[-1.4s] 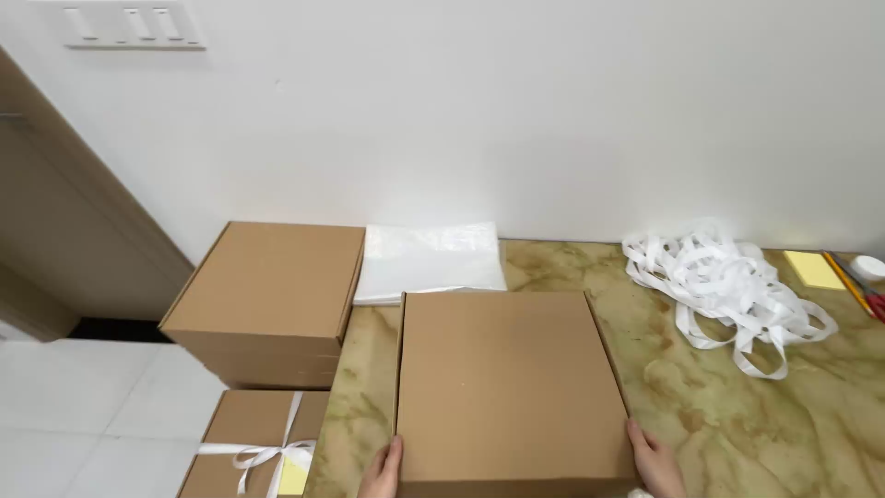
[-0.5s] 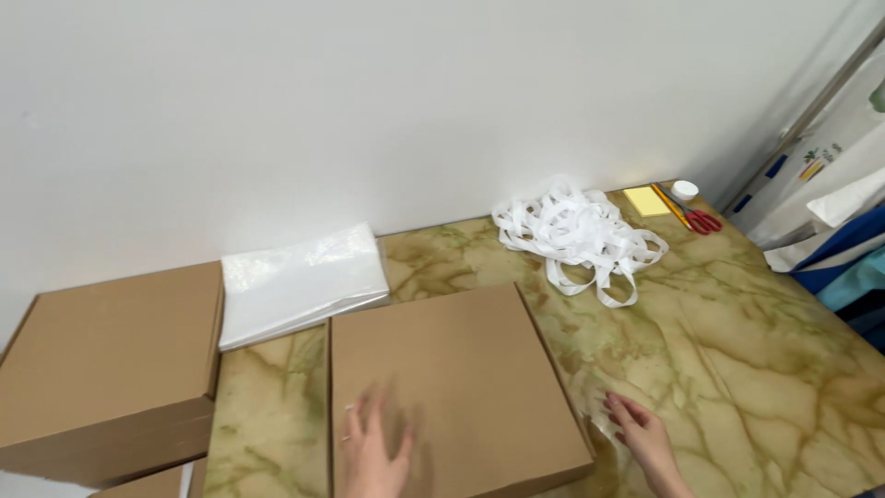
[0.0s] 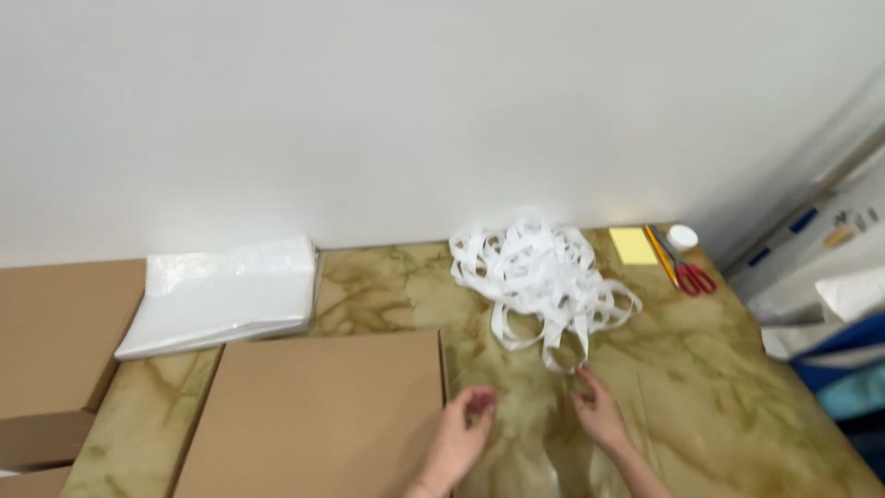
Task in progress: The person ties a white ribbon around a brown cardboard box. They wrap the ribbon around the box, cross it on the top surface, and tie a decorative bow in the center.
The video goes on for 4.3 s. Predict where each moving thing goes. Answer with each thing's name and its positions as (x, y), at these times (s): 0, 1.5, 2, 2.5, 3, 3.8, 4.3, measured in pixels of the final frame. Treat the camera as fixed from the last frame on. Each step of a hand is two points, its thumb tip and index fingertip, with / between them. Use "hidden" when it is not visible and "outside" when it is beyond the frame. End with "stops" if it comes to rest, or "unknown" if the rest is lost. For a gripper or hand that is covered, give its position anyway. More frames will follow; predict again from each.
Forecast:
white ribbon: hidden (514, 469) (572, 482) (626, 436) (627, 424) (599, 466) (613, 471)
left hand: (491, 409)/(496, 397) (198, 427)/(223, 428) (546, 486)/(539, 449) (536, 423)/(541, 432) (416, 461)/(425, 486) outside/(414, 468) outside/(587, 474)
right hand: (572, 390)/(575, 366) outside outside (740, 448)/(759, 475) (808, 383)/(837, 406) (766, 377)/(771, 352) (646, 494)/(637, 456)

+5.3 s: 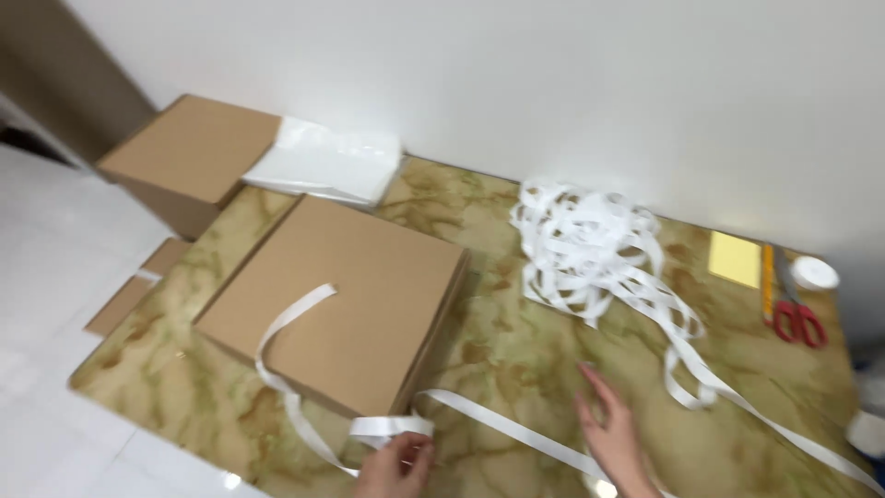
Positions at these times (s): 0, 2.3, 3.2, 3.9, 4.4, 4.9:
brown cardboard box: (339, 302) (446, 315) (484, 346) (481, 356) (482, 345) (465, 344)
white ribbon: (505, 426) (360, 428) (350, 406) (320, 379) (339, 377) (359, 388)
left hand: (430, 451)/(429, 446) (169, 305)/(169, 302) (327, 414)/(325, 405) (277, 378)/(299, 363) (311, 386)/(314, 367) (318, 404)/(336, 390)
right hand: (576, 395)/(580, 366) (576, 351)/(568, 363) (624, 401)/(615, 403) (619, 421)/(611, 425) (634, 401)/(631, 393) (610, 402)/(603, 406)

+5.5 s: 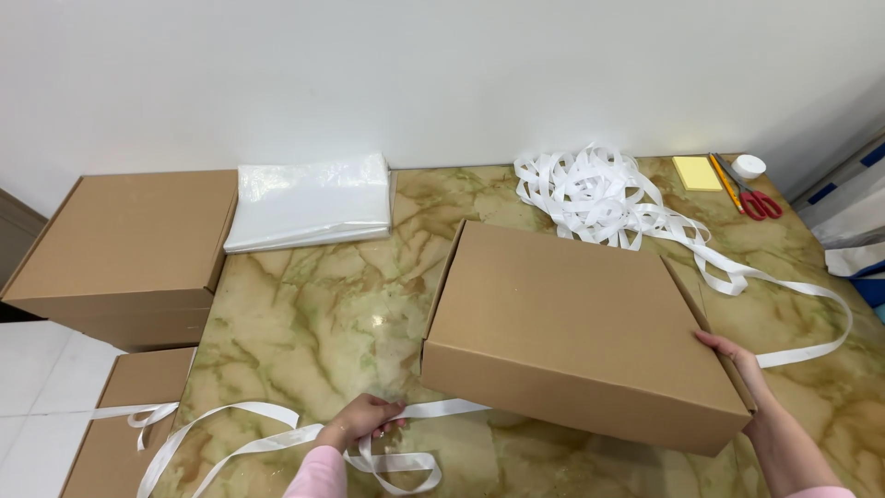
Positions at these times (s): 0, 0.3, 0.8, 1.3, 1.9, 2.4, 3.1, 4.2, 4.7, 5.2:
brown cardboard box: (575, 329) (568, 347) (577, 335) (625, 313) stops
white ribbon: (440, 408) (780, 358) (761, 359) (750, 363) (741, 353) (754, 343) (726, 308) (714, 198) (719, 178) (833, 41)
left hand: (406, 402)/(403, 425) (411, 396)/(402, 413) (400, 383)/(394, 389) unknown
right hand: (699, 334)/(685, 344) (702, 366)/(686, 366) (668, 374)/(651, 377) (707, 368)/(704, 385) (692, 352)/(690, 364) (719, 339)/(712, 347) (744, 273)/(734, 278) (709, 89)/(691, 90) (712, 58)/(693, 58) outside

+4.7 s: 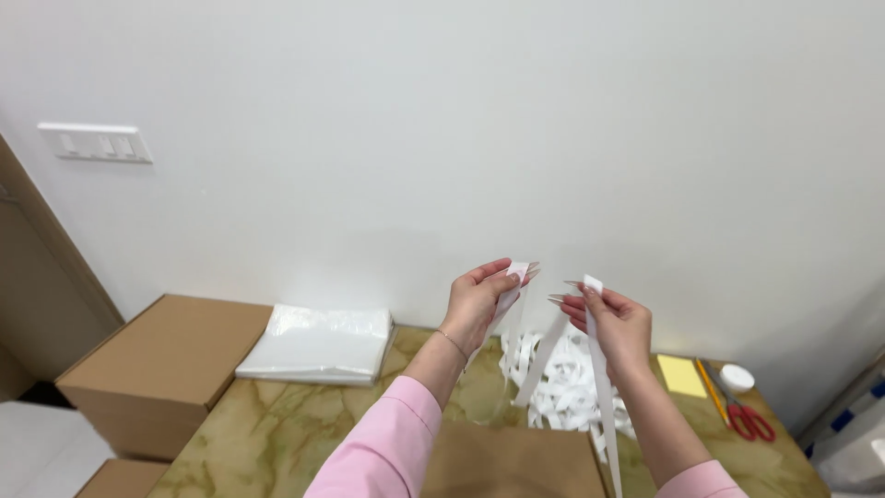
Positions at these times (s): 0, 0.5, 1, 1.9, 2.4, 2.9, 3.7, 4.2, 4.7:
white ribbon: (602, 380) (632, 297) (625, 292) (566, 152) (556, 130) (542, 136) (632, 158) (631, 121) (570, 180)
left hand: (522, 280)/(509, 266) (523, 193)/(528, 171) (522, 145)/(534, 117) outside outside outside outside outside outside
right hand: (586, 290)/(580, 286) (645, 200)/(639, 196) (630, 147)/(624, 135) outside outside outside outside outside outside

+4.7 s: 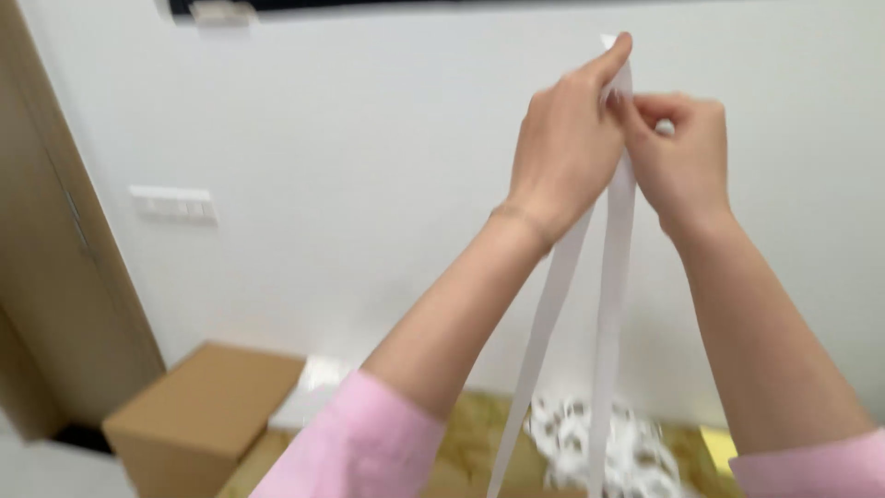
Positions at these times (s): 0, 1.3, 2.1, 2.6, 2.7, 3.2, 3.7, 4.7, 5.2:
white ribbon: (611, 297) outside outside outside outside outside outside outside outside
left hand: (594, 113)/(623, 34) outside outside outside outside outside outside unknown
right hand: (621, 108)/(646, 151) outside outside outside outside outside outside (493, 473)/(492, 463) outside

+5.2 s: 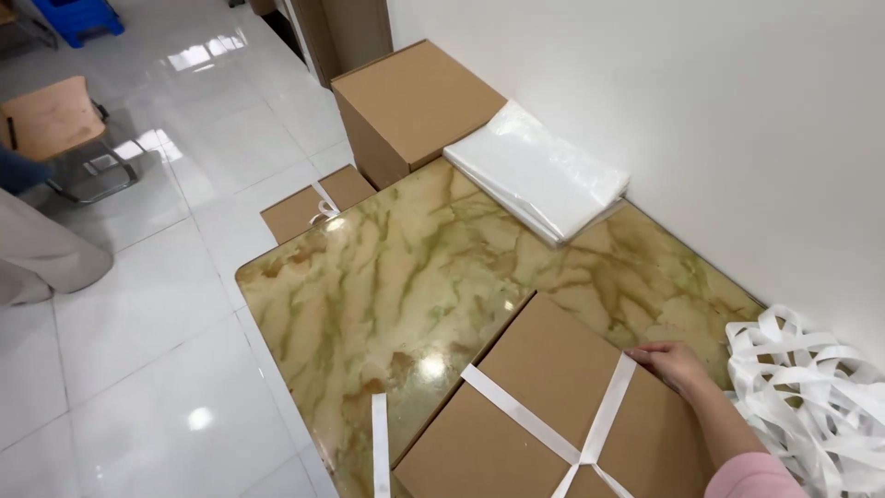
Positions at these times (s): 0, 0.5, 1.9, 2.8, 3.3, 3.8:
brown cardboard box: (570, 436) (554, 433) (571, 402) (524, 472) stops
white ribbon: (582, 461) (560, 442) (574, 414) (514, 454) (519, 457) (500, 470)
right hand: (624, 355)/(630, 350) (667, 417)/(664, 412) (650, 479)/(644, 470) outside outside (587, 489)/(606, 430)

